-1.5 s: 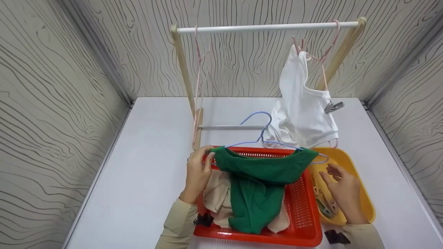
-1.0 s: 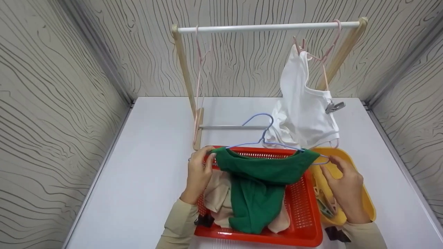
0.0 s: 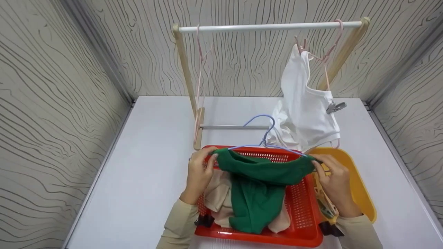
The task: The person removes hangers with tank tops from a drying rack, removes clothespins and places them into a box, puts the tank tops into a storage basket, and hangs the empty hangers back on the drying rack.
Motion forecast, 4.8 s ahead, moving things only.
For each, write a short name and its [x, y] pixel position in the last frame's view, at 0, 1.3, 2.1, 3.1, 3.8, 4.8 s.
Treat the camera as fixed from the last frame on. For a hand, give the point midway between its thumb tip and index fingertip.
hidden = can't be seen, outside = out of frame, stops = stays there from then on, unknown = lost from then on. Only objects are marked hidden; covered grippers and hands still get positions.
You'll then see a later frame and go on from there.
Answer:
blue wire hanger: [264, 145] [254, 145] [244, 140] [249, 143] [252, 148] [254, 148]
right hand: [317, 164] [319, 165] [335, 170] [302, 199] [289, 223] [296, 195]

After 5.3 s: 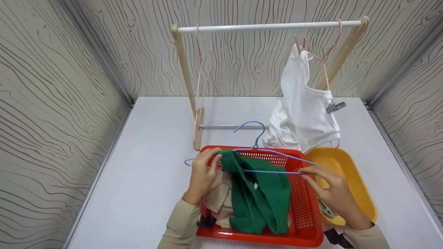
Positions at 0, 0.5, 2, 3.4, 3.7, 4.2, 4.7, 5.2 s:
blue wire hanger: [255, 149] [257, 149] [260, 147] [288, 145] [298, 144] [310, 138] [298, 128] [282, 123]
left hand: [228, 159] [229, 158] [232, 154] [219, 154] [218, 154] [217, 155] [227, 176] [229, 186]
right hand: [307, 181] [314, 172] [315, 170] [348, 173] [357, 174] [367, 175] [353, 170] [337, 163]

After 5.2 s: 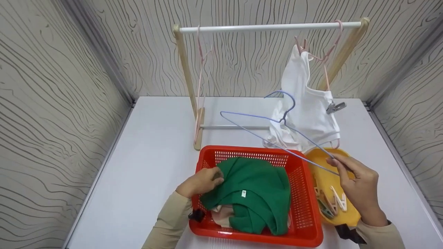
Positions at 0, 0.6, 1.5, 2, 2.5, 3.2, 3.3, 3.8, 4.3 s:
blue wire hanger: [282, 123] [272, 104] [269, 66] [265, 63] [257, 68] [258, 73] [258, 73] [251, 74] [250, 69]
left hand: [229, 185] [237, 178] [239, 180] [238, 179] [238, 180] [238, 182] [238, 182] [239, 182] [241, 182]
right hand: [337, 164] [325, 149] [309, 116] [299, 113] [285, 116] [269, 119] [268, 120] [260, 126] [265, 133]

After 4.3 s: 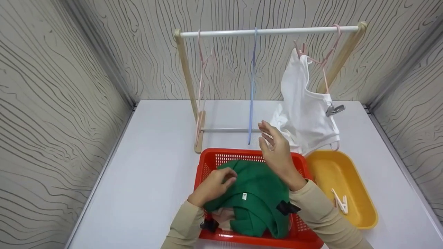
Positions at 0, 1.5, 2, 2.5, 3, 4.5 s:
pink wire hanger: [323, 64] [323, 64] [323, 64] [323, 64] [321, 65] [335, 61]
gray clothespin: [335, 110] [335, 110] [335, 110] [335, 110] [335, 110] [348, 112]
left hand: [242, 184] [244, 184] [244, 182] [247, 177] [251, 175] [267, 147]
right hand: [265, 136] [329, 132] [341, 128] [337, 128] [338, 126] [348, 130]

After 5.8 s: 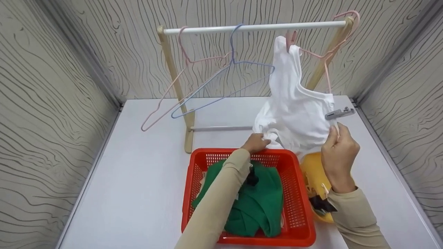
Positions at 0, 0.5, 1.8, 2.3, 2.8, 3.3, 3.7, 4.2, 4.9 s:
white tank top: [292, 111] [300, 109] [308, 111] [307, 114] [307, 117] [307, 119] [306, 124] [304, 133] [301, 142]
pink wire hanger: [325, 58] [332, 59] [347, 57] [344, 61] [345, 64] [346, 66] [343, 70] [339, 76] [329, 88]
gray clothespin: [339, 113] [345, 114] [359, 117] [361, 121] [367, 123] [370, 125] [372, 128] [376, 134] [370, 139]
pink clothespin: [290, 40] [300, 41] [311, 39] [304, 42] [297, 48] [293, 48] [288, 54] [281, 64] [269, 78]
left hand: [274, 144] [278, 140] [282, 124] [279, 130] [274, 131] [274, 136] [271, 136] [273, 141] [274, 169]
right hand: [339, 131] [344, 131] [356, 134] [359, 139] [361, 141] [362, 143] [367, 148] [373, 153] [369, 159]

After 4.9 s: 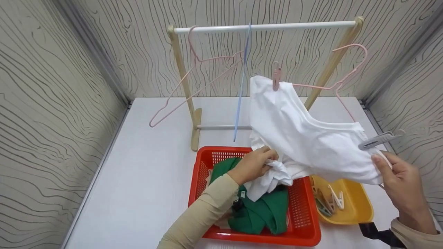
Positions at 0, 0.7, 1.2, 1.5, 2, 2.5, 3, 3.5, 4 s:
white tank top: [307, 142] [301, 144] [302, 146] [302, 147] [299, 148] [295, 152] [285, 157] [275, 161] [265, 167]
pink wire hanger: [337, 88] [326, 92] [330, 95] [331, 96] [328, 99] [320, 106] [302, 115] [280, 117] [265, 126]
gray clothespin: [378, 140] [371, 141] [374, 145] [377, 146] [376, 148] [374, 153] [360, 153] [341, 151] [324, 151]
pink clothespin: [277, 77] [271, 84] [272, 85] [271, 86] [265, 91] [255, 101] [236, 113] [216, 123] [207, 136]
left hand: [279, 169] [274, 185] [274, 171] [271, 156] [259, 143] [236, 135] [222, 129] [214, 133] [213, 147]
right hand: [377, 161] [368, 161] [372, 164] [374, 166] [374, 168] [373, 172] [359, 172] [342, 167] [327, 168]

